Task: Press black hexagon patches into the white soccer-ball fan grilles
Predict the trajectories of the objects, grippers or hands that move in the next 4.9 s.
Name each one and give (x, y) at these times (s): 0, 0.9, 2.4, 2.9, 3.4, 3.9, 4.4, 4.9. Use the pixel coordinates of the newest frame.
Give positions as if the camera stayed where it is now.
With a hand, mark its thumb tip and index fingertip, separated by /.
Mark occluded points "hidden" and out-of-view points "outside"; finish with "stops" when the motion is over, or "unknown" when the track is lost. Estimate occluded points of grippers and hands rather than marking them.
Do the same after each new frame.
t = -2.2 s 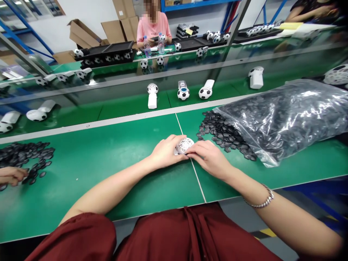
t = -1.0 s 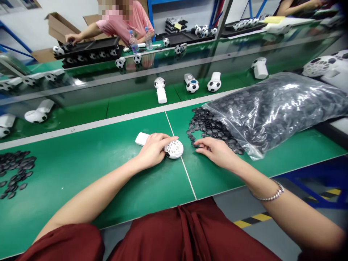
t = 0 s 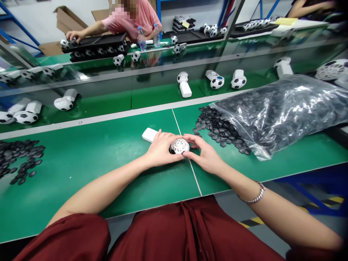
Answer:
white soccer-ball handheld fan: (175, 146) (176, 147) (173, 144) (172, 143) (172, 142) (173, 140) (168, 140) (167, 140)
black hexagon patch: (183, 153) (182, 154) (169, 155) (170, 154) hidden hidden hidden hidden
black hexagon patch: hidden (196, 140) (187, 148) (182, 151) (180, 152) (177, 154) (161, 150) (161, 150)
black hexagon patch: hidden hidden hidden hidden hidden hidden (187, 141) (170, 146)
left hand: (184, 157)/(184, 139) (186, 160)/(183, 140) (174, 160)/(183, 143) (181, 162)/(183, 143) (181, 157)/(183, 145) (176, 158)/(183, 146) (164, 155)/(171, 138) (171, 154)/(172, 139)
right hand: (184, 153)/(182, 139) (195, 142)/(195, 139) (189, 149)/(183, 148) (185, 151)/(184, 152) (181, 153)/(184, 151) (195, 128)/(194, 129) (188, 141)/(188, 142) (173, 146)/(172, 148)

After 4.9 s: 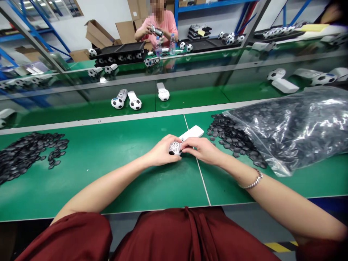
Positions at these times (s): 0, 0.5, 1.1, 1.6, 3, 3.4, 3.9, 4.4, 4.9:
white soccer-ball handheld fan: (179, 144) (178, 142) (179, 140) (122, 99) (166, 99) stops
white soccer-ball handheld fan: (163, 92) (163, 92) (163, 92) (163, 92) (192, 145) (190, 151) (187, 154) (192, 153) (193, 152)
black hexagon patch: hidden hidden hidden hidden hidden hidden (212, 149) (210, 154) (196, 158)
left hand: (181, 158)/(183, 144) (181, 154)/(183, 146) (178, 153)/(181, 144) (126, 103)/(121, 98) (192, 162)/(192, 140) (198, 160)/(191, 139) (190, 163)/(191, 141) (192, 161)/(192, 139) (195, 163)/(194, 140)
right hand: (184, 151)/(182, 153) (181, 152)/(184, 151) (180, 149)/(183, 148) (230, 156)/(231, 144) (212, 149)/(209, 148) (208, 148)/(209, 148) (210, 151)/(212, 150) (211, 154)/(209, 155) (199, 158)/(197, 159)

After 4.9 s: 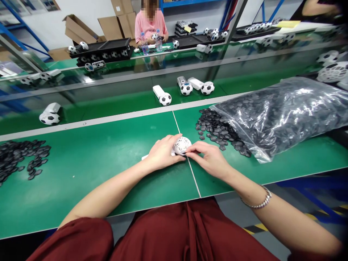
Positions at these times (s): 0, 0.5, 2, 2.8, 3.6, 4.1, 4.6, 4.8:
white soccer-ball handheld fan: (178, 147) (178, 147) (173, 144) (174, 145) (176, 143) (175, 142) (174, 144) (170, 142)
black hexagon patch: (185, 153) (183, 152) (172, 149) (171, 152) hidden hidden hidden hidden
black hexagon patch: hidden hidden (183, 153) (181, 156) (173, 155) hidden hidden hidden
black hexagon patch: hidden hidden hidden (201, 137) (185, 152) (182, 152) (178, 155) (170, 154)
left hand: (185, 159)/(183, 136) (185, 156)/(183, 138) (186, 159)/(184, 138) (182, 162)/(185, 142) (182, 160)/(186, 144) (183, 155)/(186, 146) (181, 161)/(183, 148) (173, 159)/(172, 141)
right hand: (188, 153)/(186, 154) (186, 152)/(188, 143) (185, 153)/(187, 153) (202, 138)/(202, 137) (187, 153)/(186, 153) (182, 152)/(185, 152) (199, 133)/(198, 132) (204, 133)/(199, 132)

